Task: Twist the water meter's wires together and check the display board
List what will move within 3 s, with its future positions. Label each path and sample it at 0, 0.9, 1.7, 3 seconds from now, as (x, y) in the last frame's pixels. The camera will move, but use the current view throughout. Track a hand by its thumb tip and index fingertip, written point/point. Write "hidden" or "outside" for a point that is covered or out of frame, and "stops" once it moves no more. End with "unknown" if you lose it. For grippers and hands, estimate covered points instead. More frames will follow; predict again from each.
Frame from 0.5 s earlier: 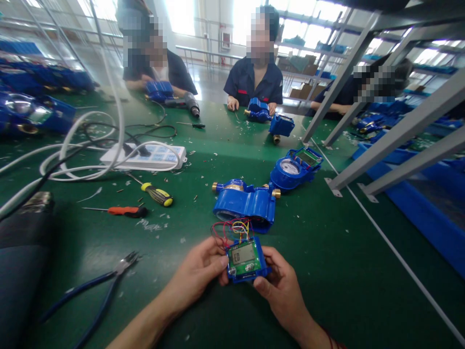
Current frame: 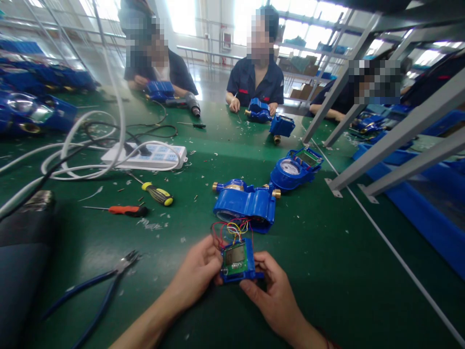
blue display module with green LCD board: (238, 262) (246, 261) (274, 247) (268, 249)
left hand: (228, 257)/(232, 246) (204, 233)/(208, 228) (205, 260)/(203, 263) (184, 271)/(180, 274)
right hand: (241, 283)/(243, 266) (245, 286)/(258, 244) (289, 244)/(278, 239) (282, 246)/(274, 241)

